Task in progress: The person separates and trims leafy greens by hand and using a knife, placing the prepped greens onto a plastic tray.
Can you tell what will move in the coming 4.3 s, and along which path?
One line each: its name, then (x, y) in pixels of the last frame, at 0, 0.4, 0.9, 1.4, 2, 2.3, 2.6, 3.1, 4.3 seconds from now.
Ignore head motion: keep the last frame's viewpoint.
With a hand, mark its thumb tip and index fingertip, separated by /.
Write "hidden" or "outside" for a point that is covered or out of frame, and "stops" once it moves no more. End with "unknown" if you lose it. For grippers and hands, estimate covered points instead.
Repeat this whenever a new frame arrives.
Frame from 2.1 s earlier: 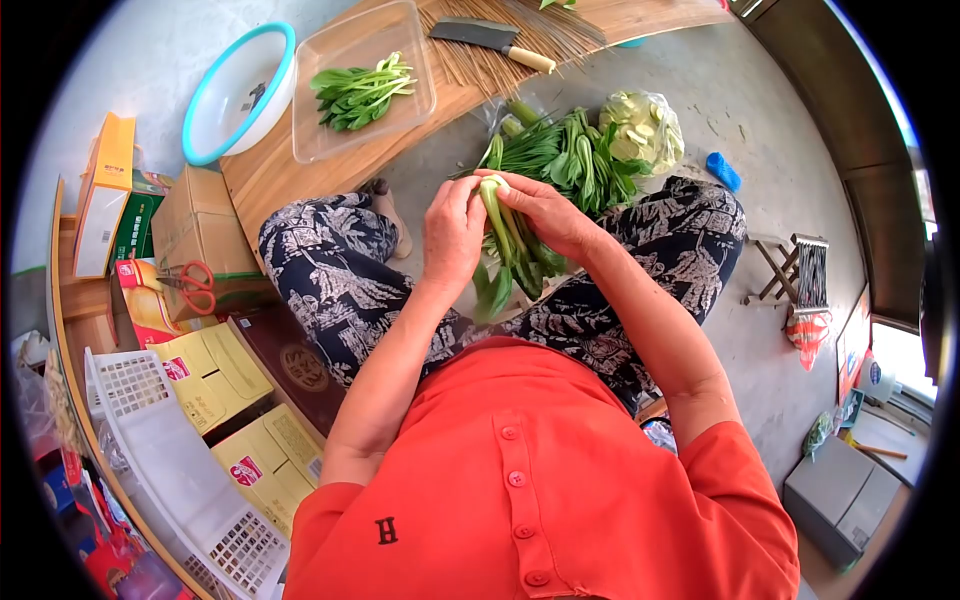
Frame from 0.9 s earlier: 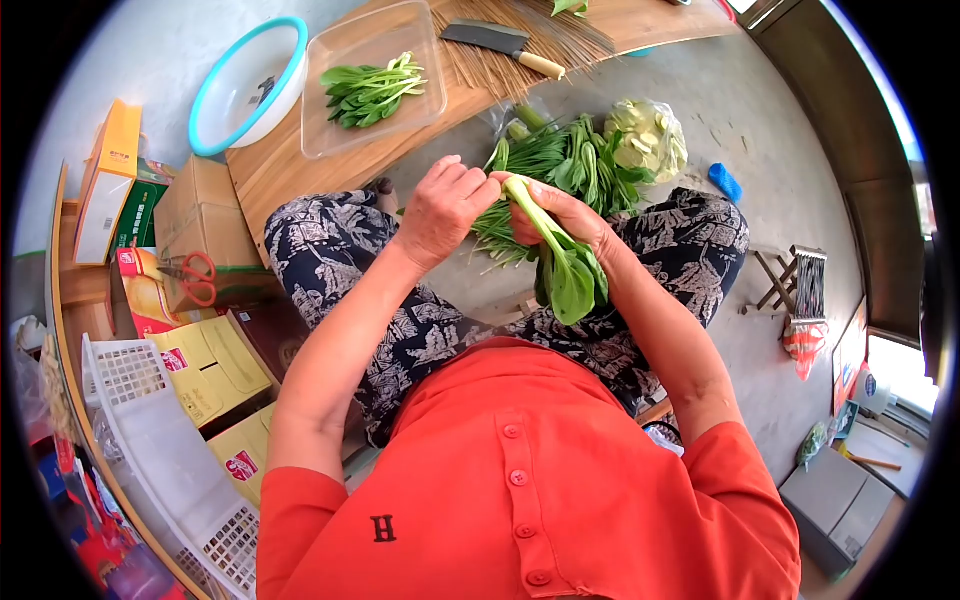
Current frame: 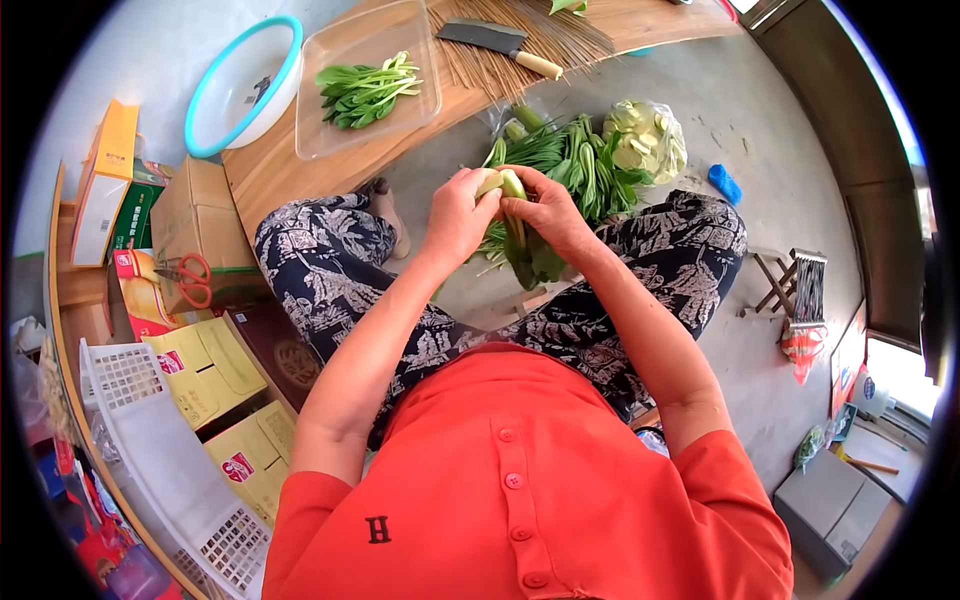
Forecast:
bok choy with pale stems: (521, 225) (527, 232) (504, 225) (519, 227) (493, 220) (502, 227) (494, 228) (496, 219) (500, 229)
left hand: (498, 195)/(493, 181) (479, 191)/(483, 184) (502, 185)/(486, 183) (479, 202)/(482, 188) (502, 184)/(491, 185) (498, 193)/(492, 188) (487, 198)/(488, 185) (490, 205)/(489, 190) (497, 199)/(490, 191)
right hand: (503, 201)/(498, 172) (507, 208)/(489, 189) (507, 188)/(495, 161) (505, 200)/(498, 193) (503, 194)/(499, 173) (504, 201)/(493, 180) (505, 204)/(496, 189) (510, 204)/(502, 206) (509, 204)/(505, 184)

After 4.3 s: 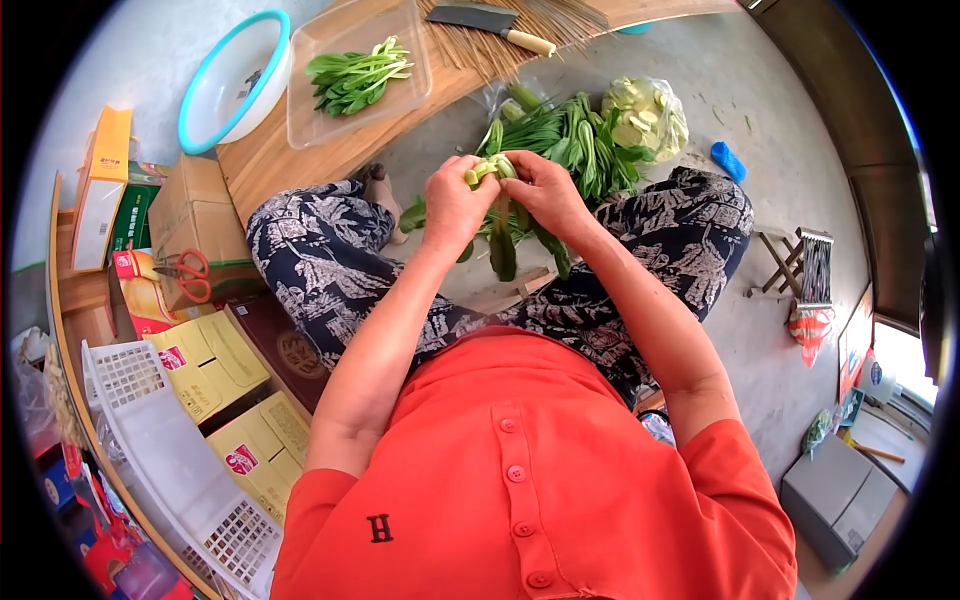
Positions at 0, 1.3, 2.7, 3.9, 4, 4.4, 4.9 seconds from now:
bok choy with pale stems: (495, 207) (499, 195) (422, 209) (280, 215) stops
cleaver with wooden handle: (486, 24) (486, 24) (486, 13) (356, 120) (336, 156) (320, 178) (331, 181)
left hand: (490, 177)/(483, 169) (480, 165)/(480, 152) (390, 161)/(407, 156) (301, 199)/(299, 178) stops
right hand: (503, 181)/(498, 161) (511, 156)/(492, 140) (520, 47)/(516, 32) (415, 157)/(397, 126) (391, 190)/(372, 158) (362, 205)/(348, 180) (367, 205)/(353, 179)

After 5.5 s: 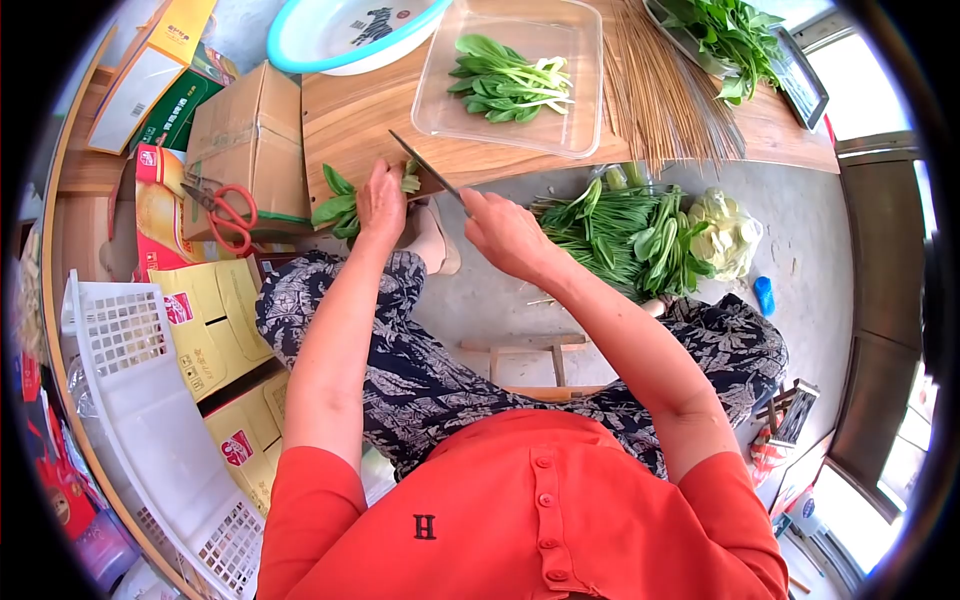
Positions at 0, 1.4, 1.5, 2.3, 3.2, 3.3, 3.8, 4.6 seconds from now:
bok choy with pale stems: (362, 199) (482, 192) (493, 198) (535, 279) (534, 299) stops
cleaver with wooden handle: (434, 172) (644, 102) stops
left hand: (392, 186)/(403, 166) (505, 143)/(500, 136) (520, 152)/(513, 144) (577, 256)/(579, 243) (591, 271)/(597, 260) (593, 274)/(596, 265) (585, 269)/(583, 267) (589, 269)/(585, 268)
right hand: (475, 223)/(470, 199) (645, 140)/(653, 115) (612, 136)/(617, 116) (599, 248)/(587, 243) (617, 258)/(610, 259) (615, 258)/(609, 258) (598, 279)/(591, 279) (623, 268)/(626, 271)

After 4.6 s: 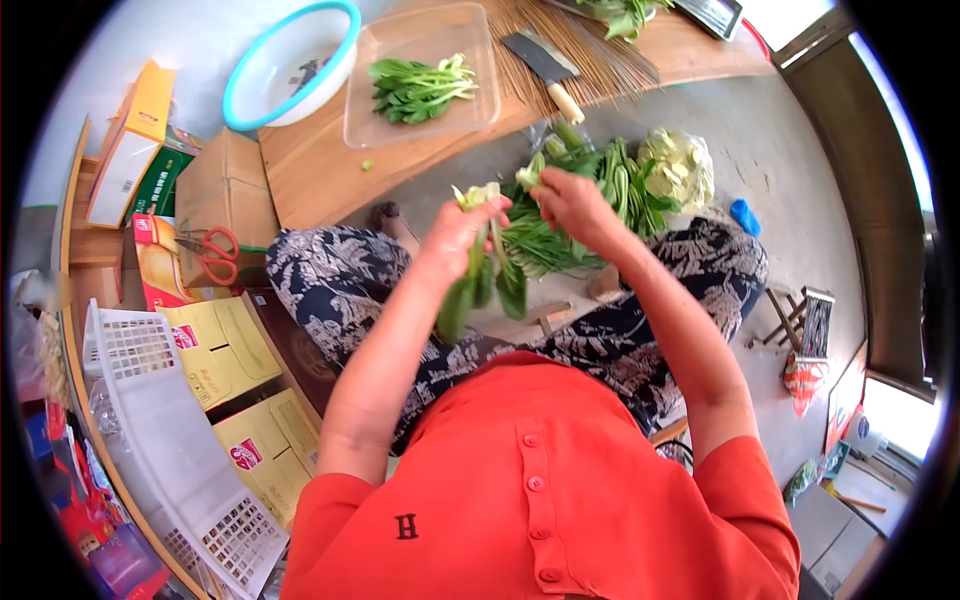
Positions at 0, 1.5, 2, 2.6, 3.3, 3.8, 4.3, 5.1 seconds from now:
bok choy with pale stems: (480, 255) (403, 91) (418, 97) stops
small slender bok choy: (531, 175) (531, 175) (531, 175) (531, 175) (531, 175) (531, 175) (505, 198) (525, 228)
left hand: (502, 202)/(504, 205) (458, 112)/(457, 78) (426, 164)/(417, 135) (222, 275)/(228, 271) (218, 256)/(221, 256) (422, 128)/(426, 111) (462, 149)/(465, 142) (498, 178)/(503, 165)
right hand: (536, 193)/(543, 196) (530, 234)/(523, 226) (532, 264)/(528, 257) (539, 271)/(537, 264) (561, 240)/(561, 239) (529, 187)/(543, 188) (534, 183)/(535, 189) (565, 212)/(560, 201)

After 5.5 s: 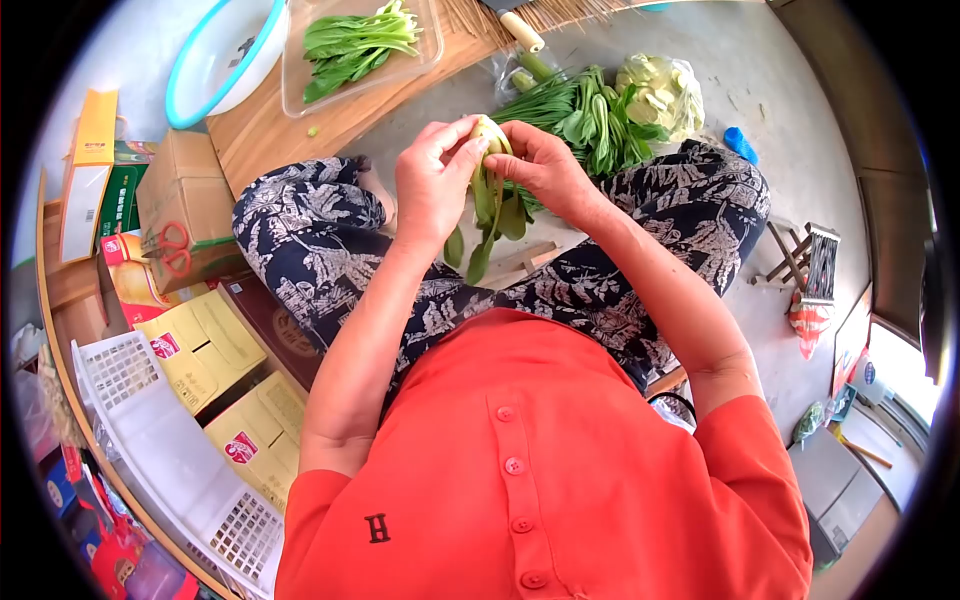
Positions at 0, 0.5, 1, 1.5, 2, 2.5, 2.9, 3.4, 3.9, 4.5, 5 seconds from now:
small slender bok choy: (489, 192) (507, 182) (548, 189) (558, 186) (509, 187) (553, 192) (500, 176) (508, 169) (508, 175) (495, 176) (500, 158)
left hand: (481, 141)/(477, 119) (484, 128)/(486, 110) (489, 118)/(489, 111) (512, 126)/(522, 113) (502, 123)/(503, 120) (450, 105)/(456, 102) (517, 130)/(500, 126) (489, 129)/(491, 121) (502, 120)/(510, 127) (513, 141)/(506, 138) (506, 143)/(505, 130)
right hand: (487, 160)/(481, 142) (507, 140)/(503, 152) (529, 129)/(503, 149) (548, 115)/(525, 165) (523, 130)/(501, 151) (526, 146)/(519, 174) (518, 139)/(517, 154) (533, 133)/(524, 158) (539, 123)/(511, 151) (519, 148)/(523, 165) (530, 135)/(525, 160)

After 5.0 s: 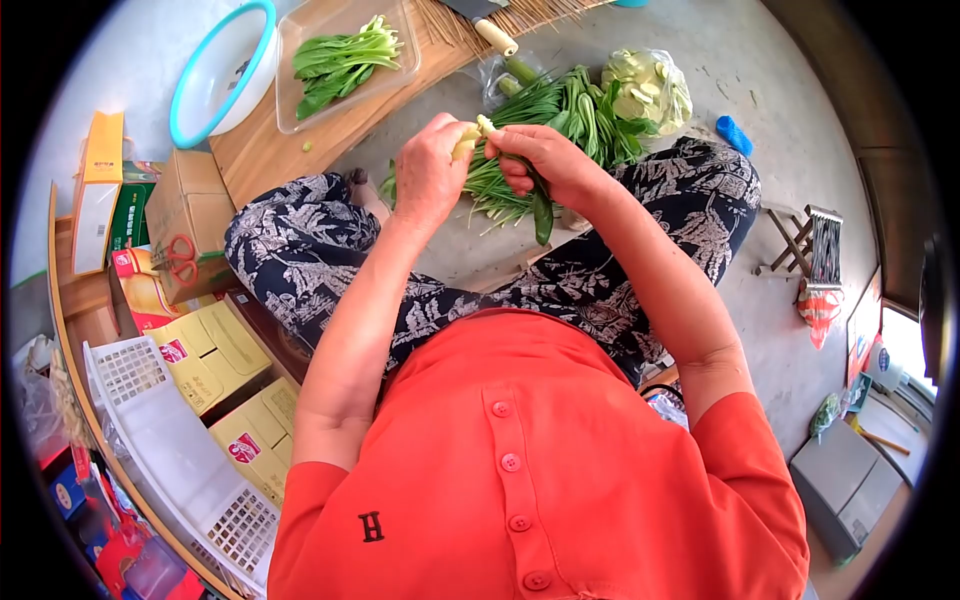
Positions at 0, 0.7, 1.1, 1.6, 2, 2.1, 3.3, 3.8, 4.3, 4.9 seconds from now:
small slender bok choy: (473, 157) (383, 142) (471, 189) (326, 86) (334, 58) stops
broad-leafed bok choy: hidden (571, 116) (571, 116) (571, 116) (571, 116) (571, 116) (568, 123) (498, 145) (482, 191) (529, 198)
left hand: (474, 142)/(472, 130) (425, 143)/(440, 131) (461, 126)/(470, 131) (366, 59)/(360, 48) (366, 46)/(364, 27) (369, 61)/(365, 28) (413, 86)/(422, 65) (442, 89)/(456, 76) (451, 131)/(465, 111) (435, 119)/(441, 107)
right hand: (494, 131)/(492, 156) (534, 97)/(529, 117) (487, 140)/(474, 120) (491, 156)/(484, 145) (485, 185)/(480, 179) (490, 183)/(487, 180) (562, 124)/(569, 128) (509, 119)/(481, 123) (482, 125)/(458, 144) (485, 136)/(475, 165)

